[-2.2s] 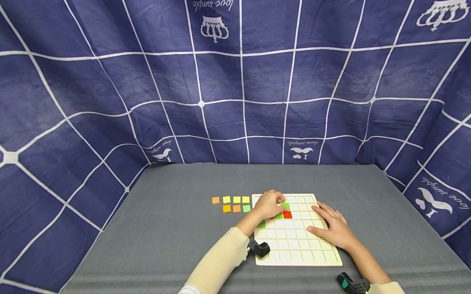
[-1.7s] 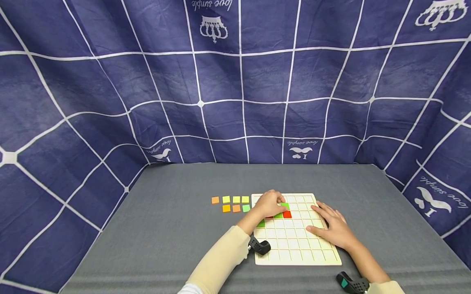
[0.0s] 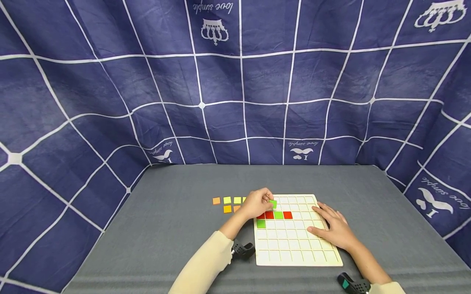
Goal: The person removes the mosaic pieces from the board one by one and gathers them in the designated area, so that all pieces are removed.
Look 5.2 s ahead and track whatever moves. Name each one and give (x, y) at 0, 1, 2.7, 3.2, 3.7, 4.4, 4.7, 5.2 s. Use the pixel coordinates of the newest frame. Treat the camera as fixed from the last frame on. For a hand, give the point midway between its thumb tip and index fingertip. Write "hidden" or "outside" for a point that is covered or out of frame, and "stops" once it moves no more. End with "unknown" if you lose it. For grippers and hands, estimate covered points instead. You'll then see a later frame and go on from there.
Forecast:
green square tile: (273, 204) (257, 206) (231, 207) (224, 208) (217, 209) stops
left hand: (272, 205) (255, 207) (228, 208) (220, 209) (212, 211) (212, 211) (212, 210) (217, 207)

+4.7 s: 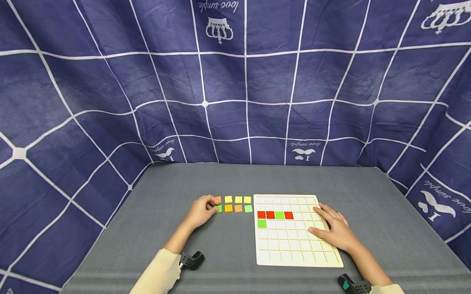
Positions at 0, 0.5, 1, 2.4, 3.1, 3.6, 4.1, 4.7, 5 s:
left hand: (214, 209) (218, 206) (229, 206) (254, 209) (263, 217) (263, 218) (263, 217) (261, 212) (256, 212)

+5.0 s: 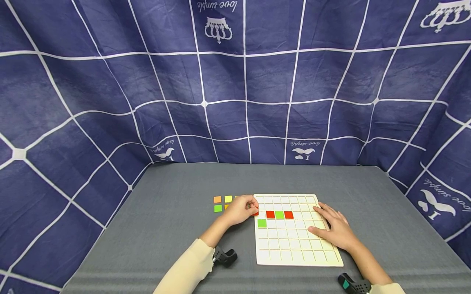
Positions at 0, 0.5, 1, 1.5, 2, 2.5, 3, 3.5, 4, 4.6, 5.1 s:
red square tile: (271, 215) (271, 215) (271, 215) (271, 215) (271, 215) (271, 215) (271, 215) (271, 213) (272, 214) (264, 213) (255, 212)
left hand: (256, 212) (250, 213) (250, 216) (250, 215) (257, 213) (263, 214) (269, 216) (272, 218) (271, 215) (264, 213) (254, 212)

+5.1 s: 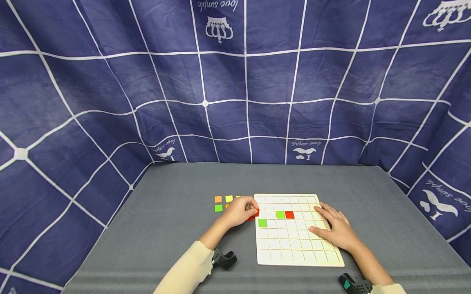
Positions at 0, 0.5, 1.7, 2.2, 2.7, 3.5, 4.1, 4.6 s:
red square tile: (256, 212) (251, 213) (241, 216) (240, 218) (239, 218) hidden hidden hidden
left hand: (255, 212) (250, 212) (239, 215) (238, 216) (239, 215) (255, 213) (264, 212) (270, 212)

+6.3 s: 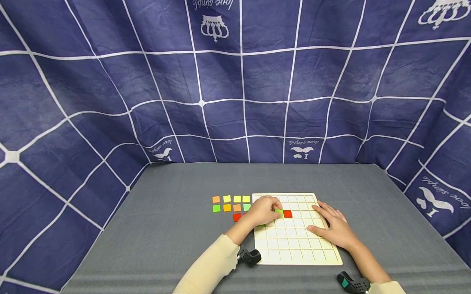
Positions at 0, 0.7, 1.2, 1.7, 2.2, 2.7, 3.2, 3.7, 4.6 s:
green square tile: (280, 213) (271, 213) (258, 214) (254, 214) (249, 214) (243, 215) (239, 214) (235, 215) (228, 218)
left hand: (279, 215) (271, 212) (258, 214) (253, 214) (247, 213) (242, 214) (237, 214) (233, 214) (225, 217)

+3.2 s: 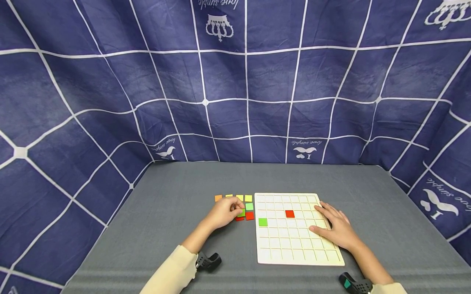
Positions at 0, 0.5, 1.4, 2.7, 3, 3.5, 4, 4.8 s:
green square tile: (241, 213) (237, 214) (230, 217) stops
left hand: (240, 213) (235, 213) (228, 216) (238, 213) (243, 211) (253, 210) (261, 209) (275, 212)

